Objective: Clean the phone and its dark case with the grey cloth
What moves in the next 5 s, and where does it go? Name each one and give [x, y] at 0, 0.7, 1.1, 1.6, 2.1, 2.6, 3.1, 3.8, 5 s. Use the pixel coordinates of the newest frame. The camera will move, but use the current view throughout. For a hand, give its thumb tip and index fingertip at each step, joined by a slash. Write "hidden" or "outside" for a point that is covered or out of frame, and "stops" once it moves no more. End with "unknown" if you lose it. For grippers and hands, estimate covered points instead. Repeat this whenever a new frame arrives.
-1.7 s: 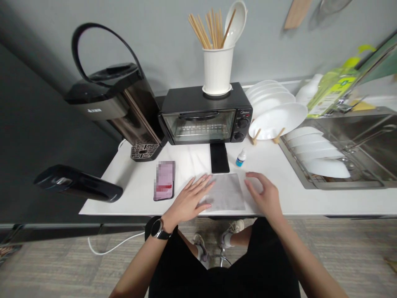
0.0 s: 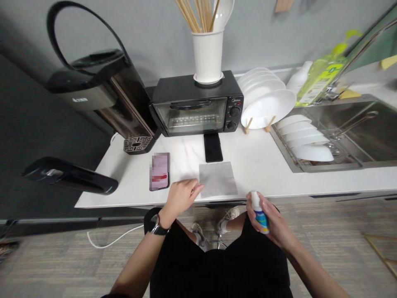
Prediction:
small white and blue spray bottle: [259, 213] [229, 171] [231, 172] [231, 180] [232, 189] [232, 200] [245, 163] [249, 142] [249, 142]
black smartphone: [213, 147] [213, 147] [213, 147] [213, 147] [213, 147] [213, 147] [213, 147] [214, 143] [225, 191]
dark translucent phone case: [213, 147] [213, 147] [213, 147] [213, 147] [213, 147] [213, 147] [213, 147] [214, 143] [225, 193]
left hand: [203, 186]/[195, 194] [194, 173]/[187, 182] [194, 172]/[187, 182] [194, 172]/[186, 182] [193, 172]/[187, 182] [233, 207]/[213, 207] [221, 188]/[218, 182] [226, 149]/[206, 138] [214, 203]/[219, 175]
right hand: [259, 200]/[247, 201] [228, 176]/[219, 165] [229, 175]/[223, 168] [228, 171]/[223, 167] [229, 176]/[222, 170] [238, 200]/[219, 197] [238, 170]/[237, 154] [256, 165]/[266, 153] [232, 176]/[224, 179]

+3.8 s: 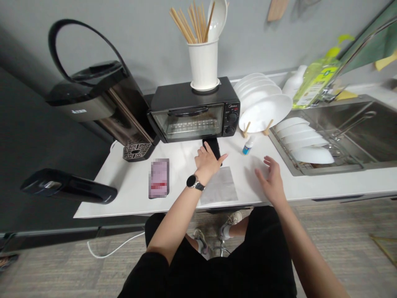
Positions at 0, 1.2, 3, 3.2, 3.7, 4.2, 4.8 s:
grey cleaning cloth: [220, 185] [220, 185] [220, 185] [220, 185] [220, 185] [220, 185] [246, 180]
black smartphone: [213, 149] [224, 198] hidden [213, 153] [216, 150] [211, 152] [211, 152]
dark translucent phone case: [213, 149] [224, 200] [228, 193] [239, 185] [237, 185] [222, 186] [205, 188]
left hand: [224, 155]/[205, 143] [214, 211]/[218, 182] unknown
right hand: [256, 170]/[265, 157] [231, 183]/[223, 186] [250, 184]/[244, 180] [258, 183]/[255, 178] [253, 182]/[252, 176] [236, 180]/[237, 170] [264, 169]/[261, 170]

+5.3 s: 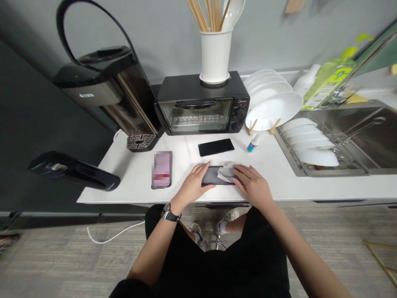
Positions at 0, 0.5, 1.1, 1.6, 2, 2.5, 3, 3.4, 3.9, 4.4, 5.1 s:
grey cleaning cloth: [228, 173] [230, 167] [231, 170] [218, 171] [225, 173] [215, 171] [234, 170] [229, 165] [219, 178] [233, 163] [232, 173]
dark translucent phone case: [215, 175] [217, 179] [224, 177] [234, 175] [227, 176] [232, 175] [224, 177] [222, 177] [230, 174] [224, 175] [223, 178]
right hand: [234, 180]/[232, 171] [225, 186]/[229, 171] [235, 194]/[236, 177] [203, 192]/[213, 174] [228, 195]/[227, 179] [199, 194]/[212, 175] [234, 194]/[236, 177] [213, 185]/[228, 167] [219, 200]/[219, 186] [219, 185]/[231, 169] [232, 192]/[234, 181]

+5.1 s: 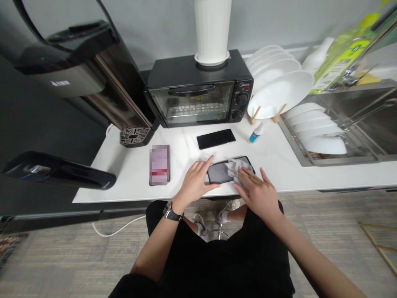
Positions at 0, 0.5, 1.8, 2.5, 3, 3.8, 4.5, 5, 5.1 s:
grey cleaning cloth: [236, 168] [231, 159] [215, 172] [225, 165] [235, 167] [216, 175] [216, 168] [233, 165] [235, 164]
dark translucent phone case: [224, 171] [222, 170] [232, 167] [233, 167] [226, 170] [232, 169] [233, 167] [226, 172] [226, 171]
right hand: [235, 186]/[236, 174] [211, 177]/[225, 162] [205, 193]/[210, 179] [211, 177]/[221, 166] [233, 186]/[236, 174] [211, 193]/[213, 187] [202, 185]/[214, 176] [234, 185]/[238, 170] [234, 180]/[241, 164]

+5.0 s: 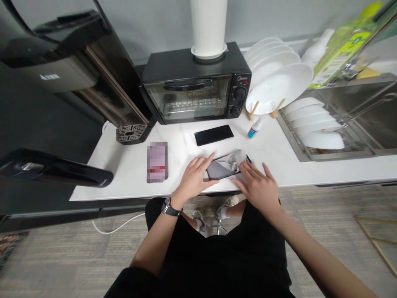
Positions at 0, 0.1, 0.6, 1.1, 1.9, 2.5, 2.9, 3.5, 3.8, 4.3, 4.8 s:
grey cleaning cloth: [231, 161] [232, 160] [211, 167] [235, 160] [236, 160] [215, 170] [231, 157] [236, 157] [211, 171] [233, 156] [223, 166]
dark translucent phone case: [223, 168] [224, 167] [230, 164] [224, 166] [224, 166] [230, 163] [222, 165] [223, 166] [230, 162] [223, 166] [232, 162]
right hand: [231, 181]/[236, 166] [231, 176]/[238, 160] [199, 195]/[208, 176] [228, 177]/[239, 160] [230, 183]/[239, 166] [213, 192]/[217, 177] [216, 174]/[228, 161] [233, 173]/[240, 159] [201, 187]/[211, 171] [223, 173]/[233, 158] [226, 187]/[229, 172]

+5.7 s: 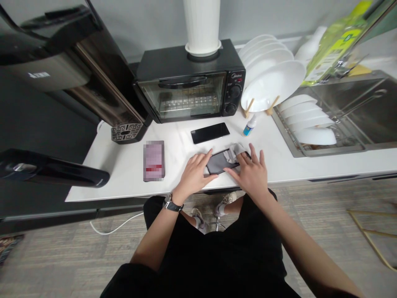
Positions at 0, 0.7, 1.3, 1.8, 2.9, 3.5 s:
grey cleaning cloth: [234, 153] [232, 152] [236, 152] [218, 159] [215, 164] [232, 154]
dark translucent phone case: [223, 161] [222, 161] [224, 161] [232, 156] [229, 158] [224, 158]
right hand: [225, 168]/[233, 155] [223, 167]/[232, 153] [232, 170]/[237, 155] [213, 183]/[215, 164] [205, 188]/[213, 167] [223, 180]/[226, 161]

